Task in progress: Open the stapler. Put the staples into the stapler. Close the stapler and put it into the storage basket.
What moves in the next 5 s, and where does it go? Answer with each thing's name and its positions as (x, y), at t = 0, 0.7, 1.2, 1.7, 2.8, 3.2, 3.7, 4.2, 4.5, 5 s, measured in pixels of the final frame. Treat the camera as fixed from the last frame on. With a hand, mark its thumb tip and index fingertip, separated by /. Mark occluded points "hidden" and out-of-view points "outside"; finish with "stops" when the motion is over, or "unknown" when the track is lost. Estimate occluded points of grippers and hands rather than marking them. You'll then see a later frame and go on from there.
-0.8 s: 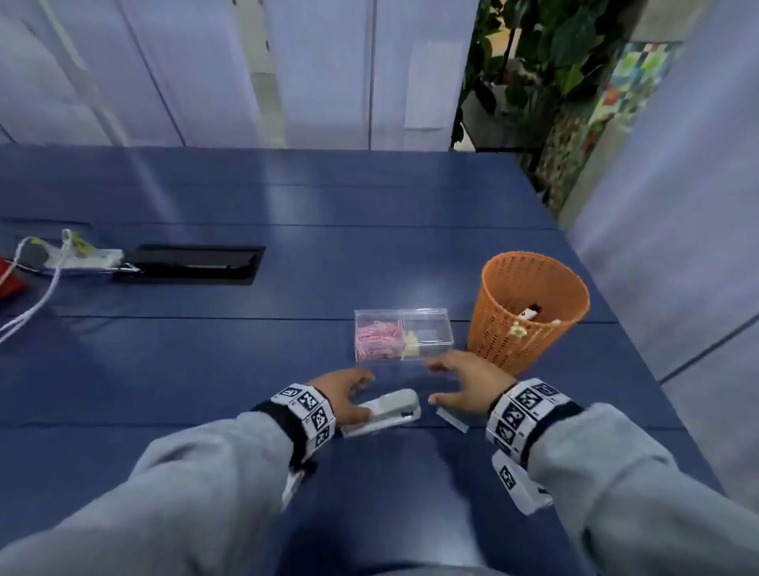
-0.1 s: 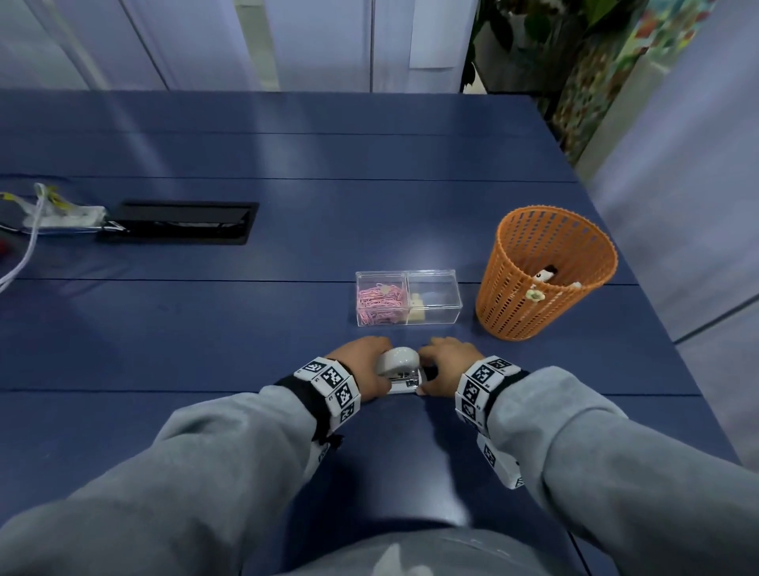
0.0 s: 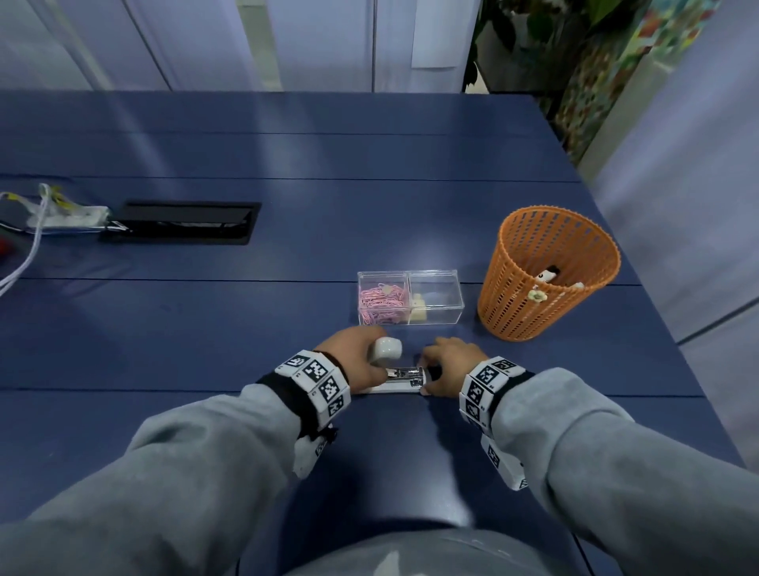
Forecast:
white stapler: (393, 374) (369, 380) (387, 382) (388, 381) (380, 382) (371, 379) (373, 374) (406, 370) (405, 374) (403, 357)
left hand: (383, 370)/(387, 354) (310, 383)/(316, 365) (359, 387)/(372, 367) (358, 384)/(371, 367) (357, 386)/(372, 367) (323, 389)/(325, 370) (336, 364)/(337, 349) (399, 378)/(403, 355) (389, 381)/(392, 366) (388, 369)/(390, 352)
right hand: (420, 390)/(421, 367) (420, 389)/(420, 368) (447, 387)/(448, 348) (468, 388)/(474, 386) (412, 368)/(412, 371) (409, 378)/(408, 375) (411, 381)/(420, 373) (415, 390)/(423, 373) (409, 366)/(424, 377) (409, 348)/(431, 344)

